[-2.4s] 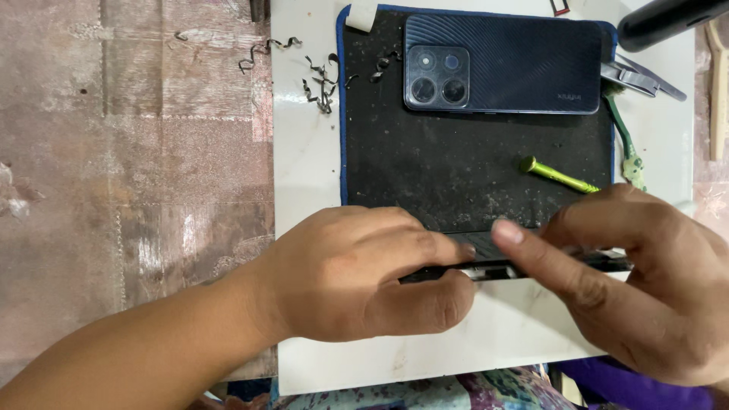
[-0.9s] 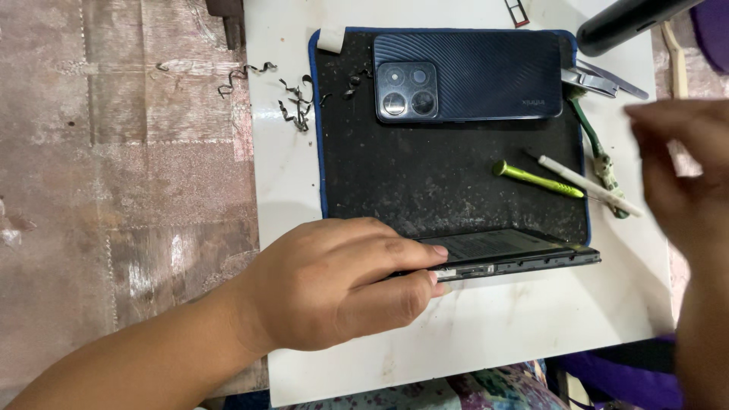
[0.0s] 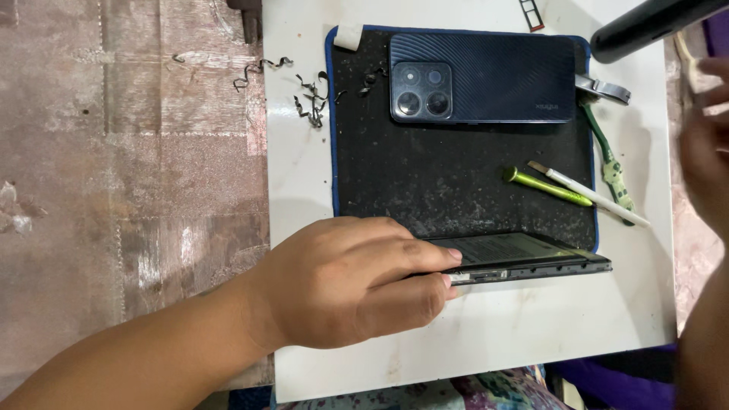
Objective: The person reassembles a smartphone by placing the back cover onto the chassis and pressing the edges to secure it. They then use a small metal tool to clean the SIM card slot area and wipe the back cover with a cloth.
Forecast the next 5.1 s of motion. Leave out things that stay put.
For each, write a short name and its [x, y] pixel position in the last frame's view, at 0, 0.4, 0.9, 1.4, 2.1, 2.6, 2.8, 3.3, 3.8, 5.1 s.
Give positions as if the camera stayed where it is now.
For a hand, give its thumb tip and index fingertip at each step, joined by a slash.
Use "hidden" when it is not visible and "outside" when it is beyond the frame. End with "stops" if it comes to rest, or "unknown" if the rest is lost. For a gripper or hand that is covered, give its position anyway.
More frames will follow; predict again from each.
black phone chassis with exposed battery: [496, 260] [495, 257] [497, 259] [493, 260] [481, 254] [480, 252] [481, 251] [487, 255] stops
metal tweezers: [685, 165] [709, 196] [652, 260] [564, 291] [560, 308] [523, 308] [556, 316] [573, 270] [573, 276] [559, 287]
left hand: [442, 304]/[439, 294] [431, 300]/[448, 282] [439, 312]/[438, 293] [439, 314]/[438, 294] [444, 314]/[449, 284] [448, 313]/[451, 269] [447, 318]/[459, 281] [436, 311]/[444, 291] [445, 300]/[449, 289] [449, 303]/[446, 272]
right hand: [656, 110]/[666, 84] [674, 226]/[675, 212] [674, 266]/[658, 262] [581, 288]/[600, 263] [525, 291]/[543, 267] [493, 335]/[511, 300] [497, 312]/[525, 286] [589, 271]/[611, 244] [566, 274]/[597, 255] [535, 289]/[572, 274]

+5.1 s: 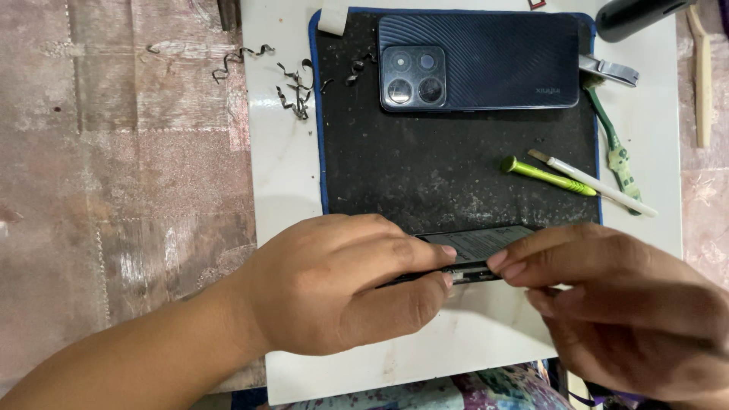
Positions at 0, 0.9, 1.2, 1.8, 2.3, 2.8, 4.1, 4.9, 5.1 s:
black phone chassis with exposed battery: [485, 255] [492, 255] [486, 257] [483, 255] [478, 231] [481, 239] [489, 282] stops
metal tweezers: [558, 292] [646, 275] [637, 274] [621, 272] [619, 258] [621, 266] [670, 117] [657, 141] [657, 141]
left hand: [440, 306]/[438, 272] [428, 300]/[445, 286] [444, 299]/[462, 264] [443, 301]/[433, 252] [431, 279]/[428, 221] [430, 272]/[430, 231] [390, 295]/[443, 274] stops
right hand: [534, 289]/[573, 276] [656, 267]/[639, 266] [689, 254]/[686, 234] [545, 266]/[572, 218] [552, 240]/[567, 208] [548, 257]/[570, 212] [671, 124]/[678, 111] [716, 135]/[711, 123] [726, 136]/outside

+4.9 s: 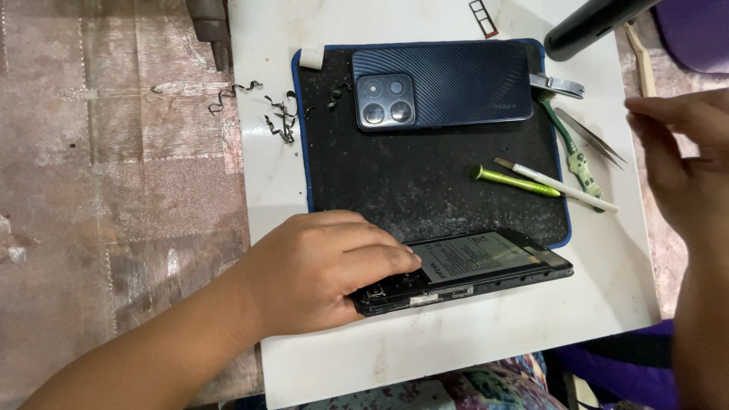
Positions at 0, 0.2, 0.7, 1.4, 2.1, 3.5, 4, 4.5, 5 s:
left hand: [368, 292]/[411, 266] [370, 293]/[413, 267] [388, 300]/[411, 262] [393, 305]/[412, 270] [394, 294]/[418, 277] [391, 295]/[427, 268] [392, 296]/[425, 268] [384, 296]/[419, 274] [392, 285]/[426, 265]
right hand: [647, 130]/[640, 120] [658, 131]/[665, 124] [623, 146]/[626, 134] [533, 306]/[531, 250] [517, 332]/[513, 302] [542, 160]/[527, 147] [568, 133]/[579, 123] [497, 156]/[497, 93] [440, 142]/[425, 68]

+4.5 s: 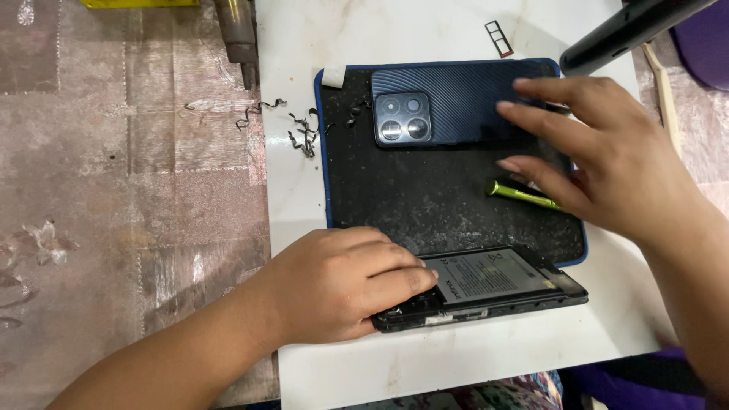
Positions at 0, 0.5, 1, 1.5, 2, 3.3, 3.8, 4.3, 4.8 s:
black phone chassis with exposed battery: [472, 287] [472, 281] [469, 278] [462, 265] [463, 266] [444, 273] stops
dark blue phone back cover: [464, 104] [449, 102] [432, 81] [612, 115] [628, 228] [557, 215] [596, 215] [656, 221] [662, 222]
left hand: [395, 301]/[430, 281] [403, 291]/[437, 272] [405, 286]/[434, 266] [402, 275]/[434, 254] [400, 273]/[430, 252] [400, 279]/[425, 260] stops
right hand: [508, 169]/[506, 109] [452, 155]/[437, 86] [442, 158]/[431, 61] [592, 191]/[617, 101] [656, 309]/[656, 200] [552, 280]/[574, 187] [592, 291]/[622, 189] [647, 307]/[627, 201] [649, 314]/[628, 204]

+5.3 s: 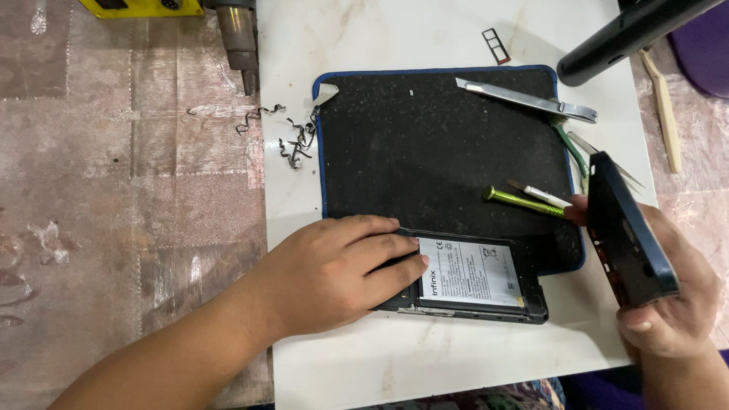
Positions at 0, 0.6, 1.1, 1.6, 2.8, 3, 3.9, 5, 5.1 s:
black phone chassis with exposed battery: [439, 272] [439, 272] [439, 272] [439, 272] [439, 272] [439, 272] [448, 274] [431, 251] [424, 231]
dark blue phone back cover: [630, 231] [621, 234] [624, 233] [594, 222] [509, 181] [496, 179] [489, 185] [565, 168] [592, 163]
small white-handled brush: [552, 199] [552, 199] [552, 199] [552, 199] [560, 130] [599, 151] [578, 152] stops
lime green screwdriver: [530, 203] [530, 203] [530, 203] [530, 203] [536, 124] [540, 126] [527, 128] stops
left hand: [393, 279]/[418, 260] [394, 277]/[417, 261] [392, 279]/[417, 260] [393, 275]/[419, 258] [394, 277]/[418, 258] [394, 276]/[420, 257] [390, 283]/[434, 233] [392, 299]/[402, 242] [389, 276]/[395, 221]
right hand: [627, 316]/[605, 210] [625, 317]/[603, 211] [627, 317]/[602, 219] [612, 302]/[579, 202] [509, 242]/[531, 151] [501, 236]/[514, 152] [500, 338]/[486, 262] [596, 229]/[591, 169] [644, 214]/[597, 173]

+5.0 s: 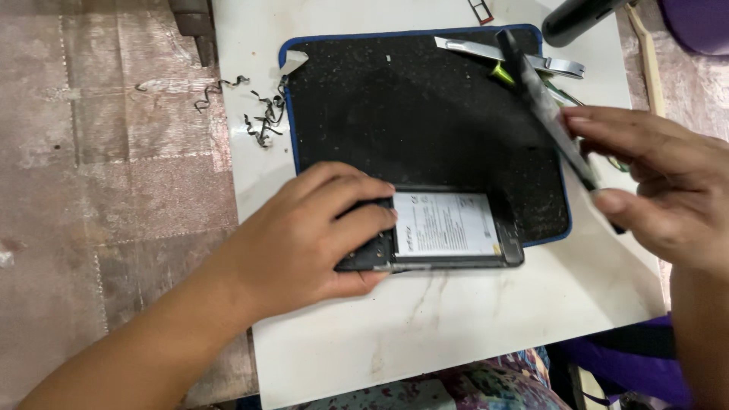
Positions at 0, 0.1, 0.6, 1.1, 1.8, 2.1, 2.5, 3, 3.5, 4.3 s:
black phone chassis with exposed battery: [419, 229] [411, 208] [409, 190] [409, 189] [417, 198] hidden hidden hidden hidden hidden
dark blue phone back cover: [560, 131] [589, 124] [606, 109] [559, 113] [418, 178] [404, 182] [398, 186] [396, 187] [406, 183] [402, 187]
left hand: [382, 282]/[389, 221] [377, 258]/[380, 200] [384, 249]/[389, 190] [390, 261]/[394, 158] [329, 262]/[340, 118] [334, 261]/[345, 137] [342, 256]/[346, 147] [344, 256]/[344, 150] [352, 229]/[341, 138] [355, 246]/[345, 140]
right hand: [589, 195]/[582, 132] [640, 177]/[588, 136] [667, 171]/[583, 127] [615, 175]/[579, 116] [455, 234]/[433, 173] [444, 234]/[420, 177] [443, 236]/[420, 182] [456, 259]/[424, 177] [480, 238]/[456, 166] [483, 259]/[463, 143]

